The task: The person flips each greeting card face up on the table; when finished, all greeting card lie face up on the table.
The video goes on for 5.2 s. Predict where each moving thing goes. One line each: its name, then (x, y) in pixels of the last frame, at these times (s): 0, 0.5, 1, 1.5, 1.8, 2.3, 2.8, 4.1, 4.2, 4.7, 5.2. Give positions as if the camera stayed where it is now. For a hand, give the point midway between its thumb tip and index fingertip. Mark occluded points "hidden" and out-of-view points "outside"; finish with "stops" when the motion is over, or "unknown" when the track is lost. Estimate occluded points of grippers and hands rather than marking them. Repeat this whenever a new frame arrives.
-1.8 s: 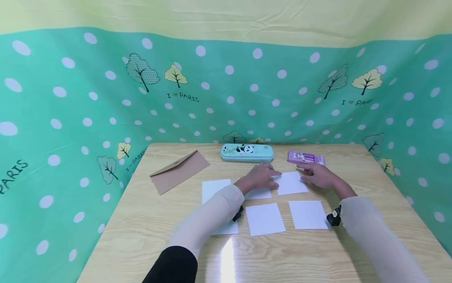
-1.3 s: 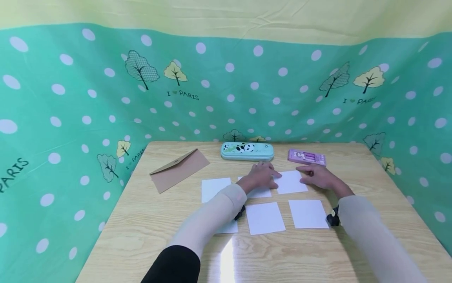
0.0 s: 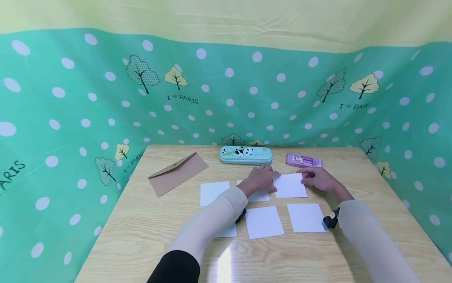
sunflower greeting card: (290, 186) (290, 182) (291, 174) (295, 173) (294, 174) (294, 181) stops
left hand: (278, 183) (275, 176) (276, 173) (282, 175) (282, 175) (282, 182) (283, 184) (289, 214) (289, 214) (290, 218) (291, 217)
right hand: (299, 178) (302, 176) (303, 175) (308, 175) (305, 174) (305, 179) (304, 181) (318, 205) (319, 207) (317, 211) (317, 213)

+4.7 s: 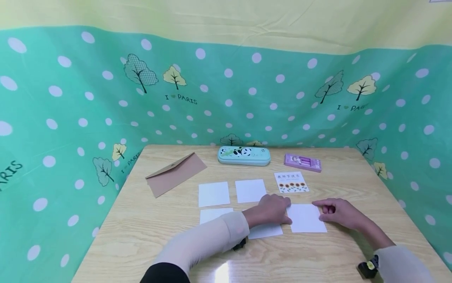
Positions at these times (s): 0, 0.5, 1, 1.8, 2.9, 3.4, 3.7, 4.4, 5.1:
sunflower greeting card: (307, 218) (306, 219) (308, 219) (306, 203) (307, 207) (307, 210) (306, 211) (301, 210) (301, 210)
left hand: (288, 218) (289, 218) (290, 216) (288, 208) (292, 207) (292, 213) (292, 213) (277, 201) (237, 192)
right hand: (315, 212) (315, 213) (316, 211) (320, 204) (315, 203) (313, 209) (312, 210) (311, 200) (273, 185)

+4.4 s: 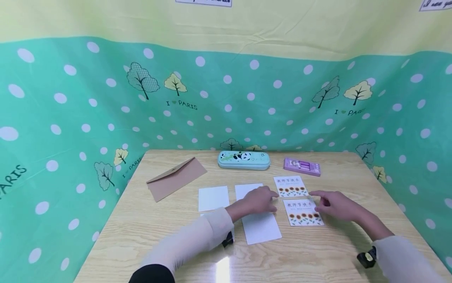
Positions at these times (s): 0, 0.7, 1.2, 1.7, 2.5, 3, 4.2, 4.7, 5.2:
pink carnation greeting card: (249, 193) (249, 193) (251, 195) (251, 194) (250, 194) (252, 195) (255, 180) (258, 185) (260, 187)
left hand: (276, 205) (237, 196) (236, 197) (237, 197) (236, 195) (237, 195) (241, 182) (246, 185) (248, 187)
right hand: (311, 203) (272, 188) (259, 188) (259, 191) (258, 190) (260, 192) (267, 186) stops

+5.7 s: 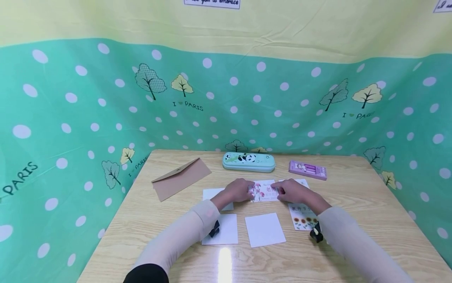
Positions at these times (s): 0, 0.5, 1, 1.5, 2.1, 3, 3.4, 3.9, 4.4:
left hand: (252, 191) (253, 191) (253, 214) (252, 225) (251, 226) (252, 225) (252, 225) (252, 228) (248, 225)
right hand: (273, 193) (273, 192) (270, 208) (271, 220) (273, 224) (273, 221) stops

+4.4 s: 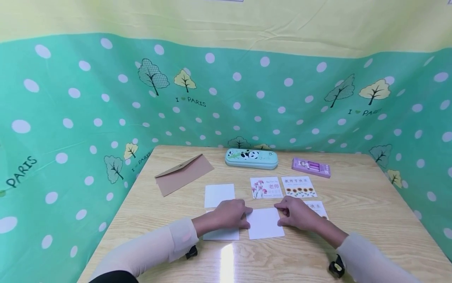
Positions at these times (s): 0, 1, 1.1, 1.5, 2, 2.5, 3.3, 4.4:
plum blossom greeting card: (265, 223) (265, 222) (265, 221) (268, 211) (271, 202) (274, 206) (274, 213) (268, 215)
left hand: (249, 221) (248, 220) (247, 218) (250, 209) (255, 202) (259, 208) (260, 215) (238, 201)
right hand: (274, 216) (273, 214) (274, 213) (281, 205) (286, 205) (285, 207) (283, 213) (269, 196)

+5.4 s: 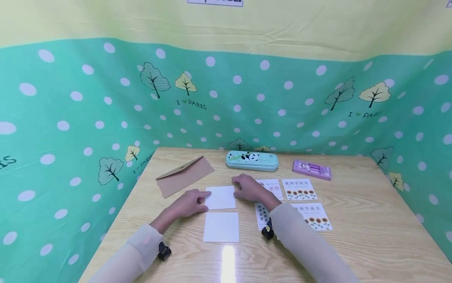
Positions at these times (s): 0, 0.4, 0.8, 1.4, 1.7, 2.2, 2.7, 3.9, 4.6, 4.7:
greeting card with red lettering: (220, 197) (220, 198) (220, 198) (220, 197) (220, 197) (220, 196) (222, 190) (231, 190) stops
left hand: (206, 202) (206, 202) (206, 202) (206, 202) (206, 202) (205, 197) (203, 197) (221, 189) (220, 190) (217, 190)
right hand: (230, 189) (228, 191) (227, 192) (226, 193) (226, 193) (225, 190) (231, 185) (239, 193) stops

